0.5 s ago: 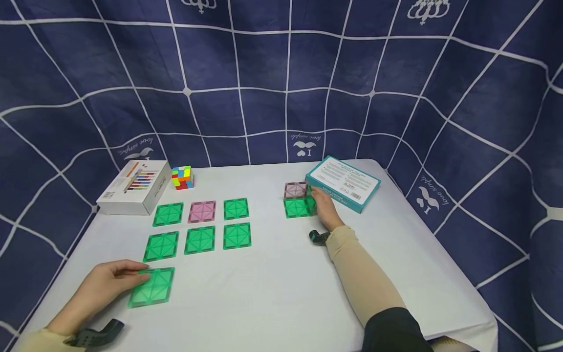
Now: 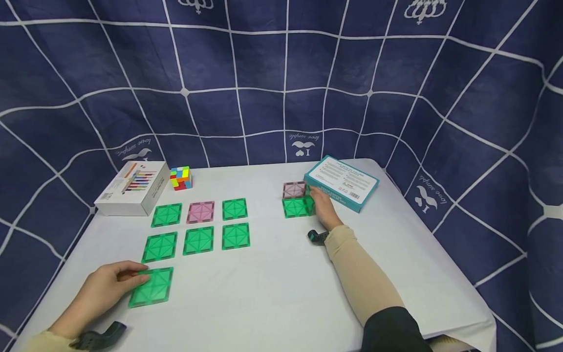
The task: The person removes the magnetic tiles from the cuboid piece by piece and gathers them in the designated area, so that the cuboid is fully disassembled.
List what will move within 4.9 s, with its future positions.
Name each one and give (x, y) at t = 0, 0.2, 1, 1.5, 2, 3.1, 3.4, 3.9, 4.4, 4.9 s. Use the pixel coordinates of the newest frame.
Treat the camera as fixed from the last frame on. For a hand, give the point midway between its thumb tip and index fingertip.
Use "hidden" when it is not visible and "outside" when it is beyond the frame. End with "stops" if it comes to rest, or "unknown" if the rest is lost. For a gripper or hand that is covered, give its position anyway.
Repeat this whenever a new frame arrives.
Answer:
pink square magnetic tile: (294, 190) (294, 190) (294, 190) (294, 190) (295, 190) (272, 191) (242, 227) (199, 270) (195, 274) (197, 276)
left hand: (139, 276) (138, 276) (238, 218) (286, 184) (286, 185) (258, 183) (228, 215) (186, 257) (184, 266) (186, 267)

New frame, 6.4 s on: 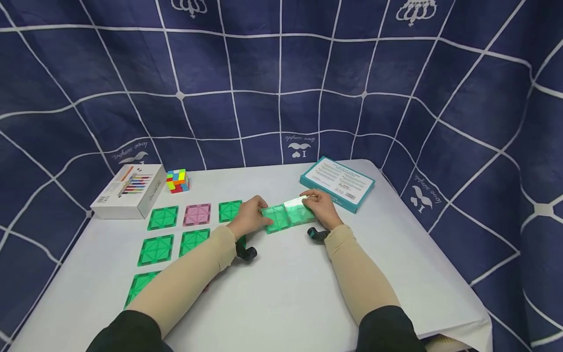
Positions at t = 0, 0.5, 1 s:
green square magnetic tile: (275, 218) (248, 255) (233, 268)
left hand: (266, 217) (237, 241) (220, 262)

